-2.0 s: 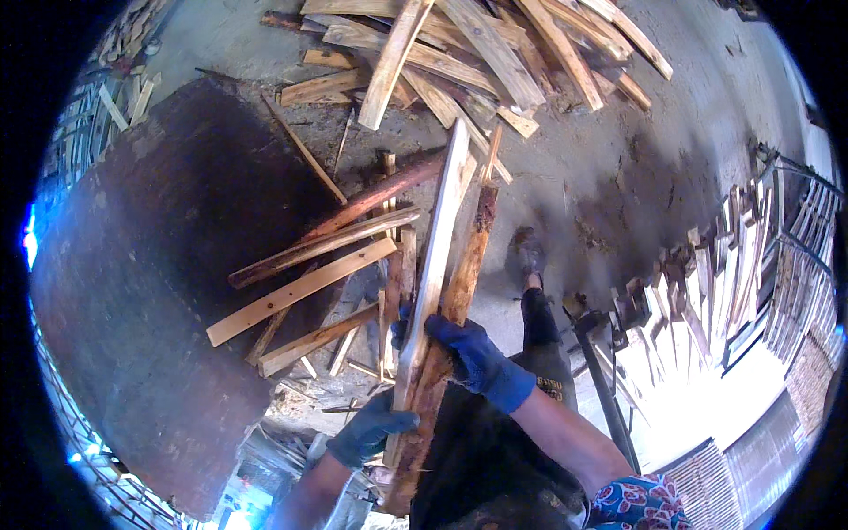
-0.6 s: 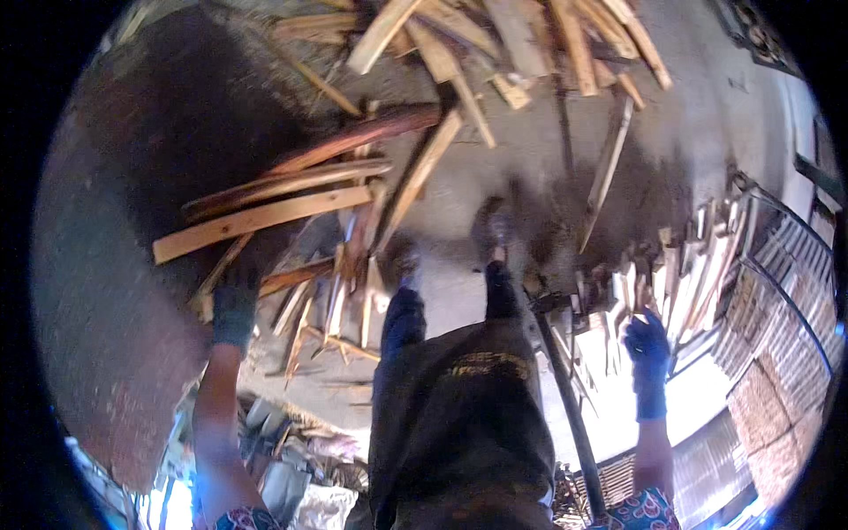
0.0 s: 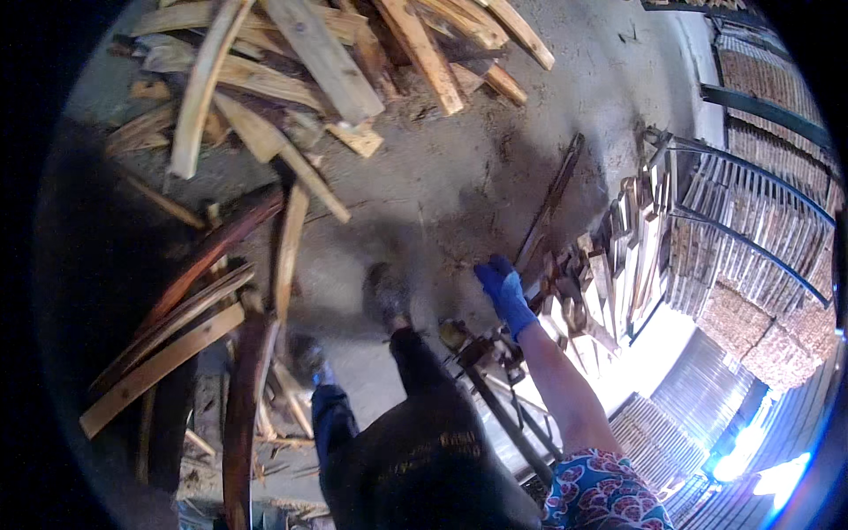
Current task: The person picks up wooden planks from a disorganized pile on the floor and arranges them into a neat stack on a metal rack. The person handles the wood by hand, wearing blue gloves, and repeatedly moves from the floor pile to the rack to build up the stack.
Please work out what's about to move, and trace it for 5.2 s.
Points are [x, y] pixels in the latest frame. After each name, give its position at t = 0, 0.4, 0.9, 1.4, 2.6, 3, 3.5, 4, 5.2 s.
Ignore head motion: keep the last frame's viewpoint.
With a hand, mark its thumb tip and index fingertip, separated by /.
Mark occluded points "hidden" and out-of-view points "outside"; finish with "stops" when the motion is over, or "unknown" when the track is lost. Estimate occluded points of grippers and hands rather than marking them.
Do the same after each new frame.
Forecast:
pale narrow plank: [554, 199] [548, 203] [543, 208] [284, 321] [643, 377] [574, 364] hidden hidden hidden
orange-brown plank with dark bark end: [245, 411] [237, 330] [184, 305] [190, 299] [632, 415] [581, 389] hidden hidden hidden
flat tan plank with small knots: [162, 367] [162, 367] [172, 360] [176, 344] [579, 418] hidden hidden hidden hidden
narrow dark-edged plank: [179, 322] [179, 322] [152, 329] [201, 307] [629, 391] [601, 329] hidden hidden hidden
short light plank: hidden hidden hidden hidden hidden hidden [249, 352] [258, 309] [397, 264]
short dark bark plank: [259, 333] [259, 333] [259, 333] [259, 333] [259, 333] [259, 333] [259, 333] hidden [509, 227]
left hand: [251, 504]/[224, 487] [180, 415]/[155, 399] [137, 379]/[114, 341] [146, 383]/[124, 340] [600, 457]/[612, 402] [523, 426]/[546, 377] [300, 423]/[267, 411] [291, 370]/[255, 347] [276, 333]/[273, 278]
right hand: [480, 268]/[485, 259] [536, 213]/[536, 214] [533, 221]/[532, 219] [269, 393]/[260, 385] [590, 435]/[582, 417] [547, 406]/[541, 400] [375, 420]/[362, 397] [268, 359]/[269, 340] [451, 281]/[422, 233]

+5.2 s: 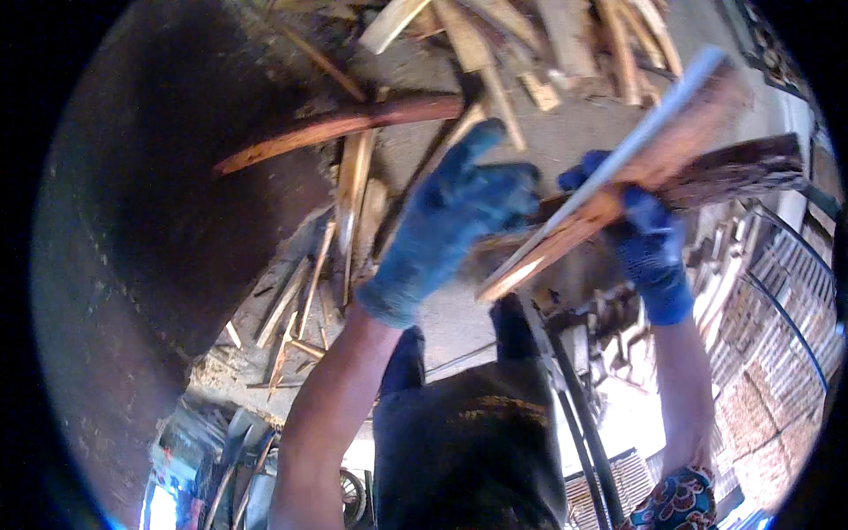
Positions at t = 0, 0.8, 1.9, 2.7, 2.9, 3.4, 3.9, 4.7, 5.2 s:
long yellowish plank: [444, 148] [444, 148] [396, 212] hidden hidden hidden hidden hidden hidden
bunch of narrow planks: [354, 185] [354, 185] [354, 185] [375, 212] [368, 244] [391, 351] [431, 358] [660, 362] [660, 362]
short orange-tan plank: hidden hidden hidden hidden hidden hidden [360, 314] [549, 340] [657, 337]
long thin wooden strip: hidden hidden hidden hidden hidden hidden [381, 341] [576, 339] [669, 414]
left hand: [496, 195]/[497, 156] [373, 302]/[356, 295] [368, 272]/[342, 250] [375, 238]/[371, 228] [357, 267]/[359, 258] [388, 385]/[399, 371] [395, 400]/[398, 384] [507, 459]/[497, 416] [617, 390]/[618, 344]
right hand: [631, 211]/[613, 175] [632, 343]/[639, 318] [447, 268]/[439, 241] [384, 241]/[382, 236] [370, 265]/[368, 265] [404, 358]/[401, 354] [433, 364]/[425, 356] [626, 390]/[632, 383] [692, 390]/[685, 373]

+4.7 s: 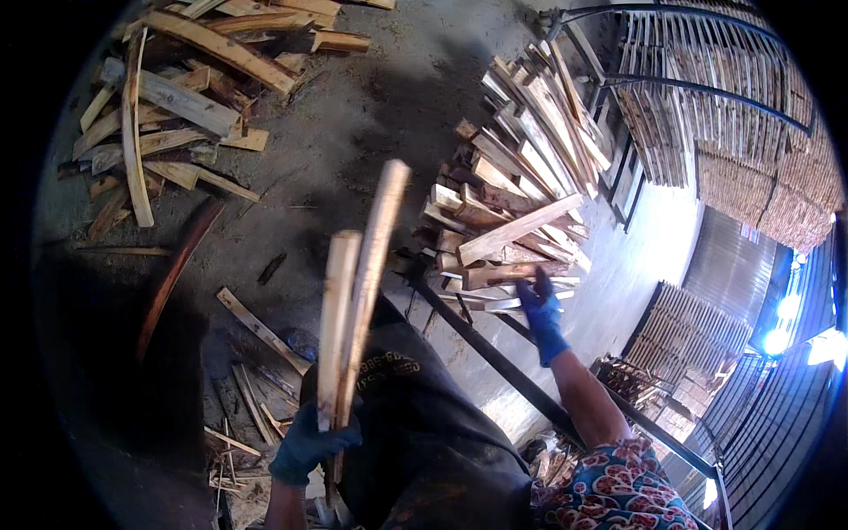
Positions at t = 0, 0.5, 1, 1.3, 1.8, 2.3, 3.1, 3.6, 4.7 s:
short orange-tan plank: [337, 325] [452, 239] hidden hidden hidden hidden hidden hidden hidden
long thin wooden strip: [364, 305] [560, 286] [585, 272] [328, 359] hidden hidden hidden hidden hidden
flat pale board: [262, 331] [262, 331] [262, 331] [262, 331] [272, 346] [311, 316] [299, 386] [262, 321] hidden
short pale wedge-edged plank: [252, 404] [252, 404] [252, 404] [252, 404] [252, 404] [252, 404] [286, 427] [276, 376] hidden
left hand: [356, 433]/[346, 401] [424, 322]/[403, 281] [566, 315]/[544, 280] [380, 386]/[388, 377] [322, 393]/[304, 400] [273, 380]/[254, 390] [338, 430]/[325, 414] [429, 454]/[449, 435] [220, 338]/[202, 329]
right hand: [516, 285]/[529, 270] [569, 244]/[549, 233] [590, 226]/[572, 209] [349, 342]/[341, 320] [260, 294]/[243, 303] [342, 254]/[334, 243] [358, 391]/[363, 395] [390, 424]/[362, 405] [487, 298]/[483, 282]

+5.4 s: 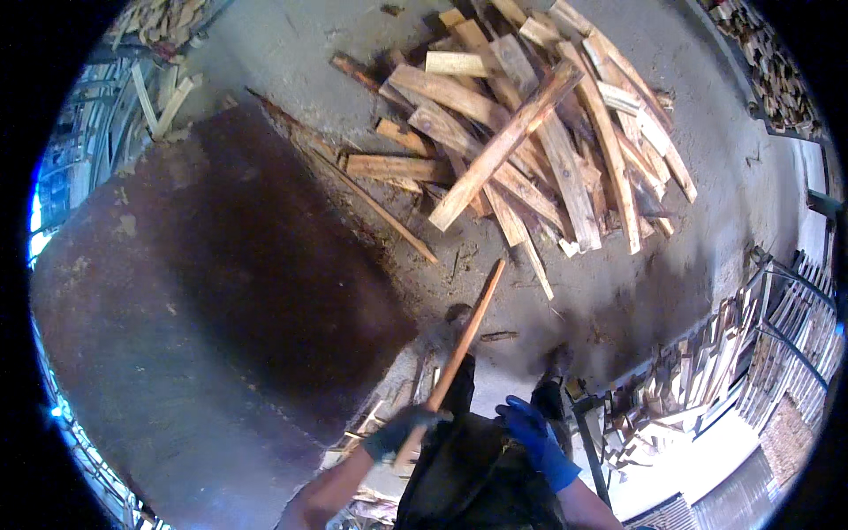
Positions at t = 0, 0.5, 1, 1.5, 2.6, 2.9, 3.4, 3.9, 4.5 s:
reddish bark slab: [453, 360] [572, 192] [607, 104] [541, 111] hidden hidden hidden hidden hidden
bundle of wide wooden slabs: [497, 152] [497, 152] [497, 152] [502, 161] [499, 202] [492, 183] [497, 190] [488, 187] [486, 204]
left hand: [436, 417]/[442, 414] [541, 340]/[536, 304] [483, 205]/[441, 165] [527, 208]/[506, 193] [469, 202]/[470, 201] [461, 201]/[478, 199] [465, 205]/[476, 200] [459, 207]/[479, 202] [467, 219]/[485, 216]
right hand: [514, 420]/[510, 401] [576, 242]/[581, 216] [625, 150]/[636, 124] [573, 172]/[588, 143] [628, 154]/[631, 129] [599, 188]/[597, 160] [590, 170]/[594, 153] [527, 146]/[532, 122] [516, 166]/[520, 154]

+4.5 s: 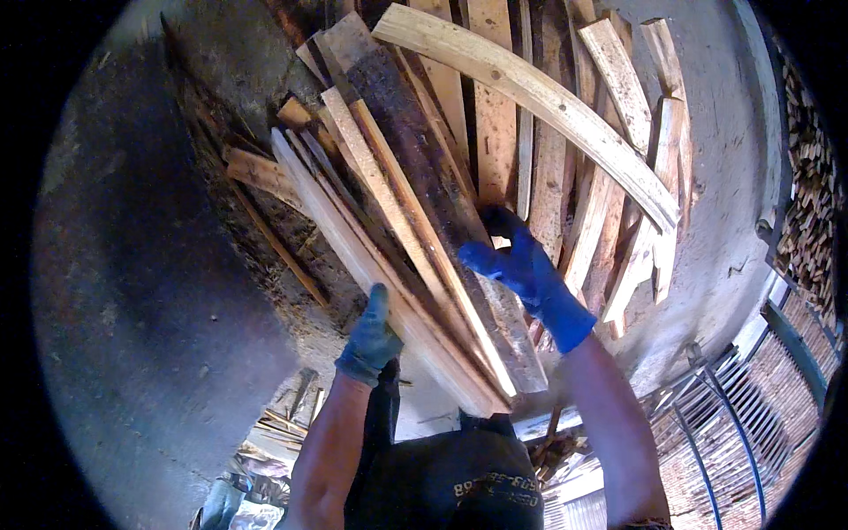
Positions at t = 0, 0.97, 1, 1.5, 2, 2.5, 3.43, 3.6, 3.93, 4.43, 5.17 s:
bundle of wide wooden slabs: [411, 252] [421, 294] [432, 305] [447, 394] [543, 480] [637, 459] [655, 380] [672, 398] [766, 386] hidden hidden
left hand: [374, 287]/[403, 272] [406, 360]/[435, 329] [418, 368]/[440, 341] [433, 453]/[456, 415] outside/[535, 529] [628, 514]/[607, 504] [688, 385]/[659, 395] [705, 408]/[684, 406] [779, 419]/[777, 403] unknown
right hand: [467, 252]/[482, 211] [496, 321]/[492, 304] [502, 331]/[497, 318] [514, 440]/[496, 385] outside/[566, 494] [628, 521]/[622, 499] [664, 392]/[651, 383] [674, 410]/[662, 399] [746, 426]/[743, 408] unknown

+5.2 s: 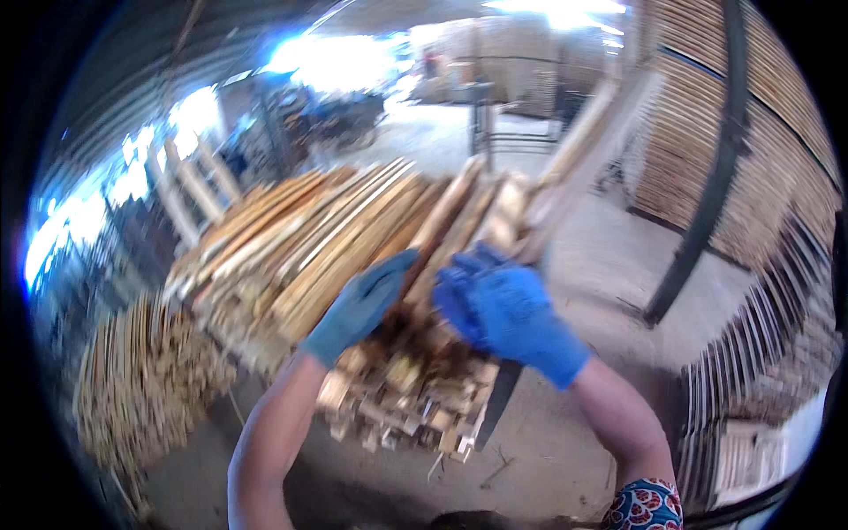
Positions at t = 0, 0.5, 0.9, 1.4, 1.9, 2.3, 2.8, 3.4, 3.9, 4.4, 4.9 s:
wide tan plank with round knot: hidden outside outside outside outside outside outside outside outside [230, 473] [486, 196]
tan plank with dark bark end: hidden outside outside outside [286, 526] [277, 529] outside outside outside hidden hidden
left hand: [399, 282]/[410, 260] [289, 496]/[281, 478] outside outside outside outside outside outside outside outside outside

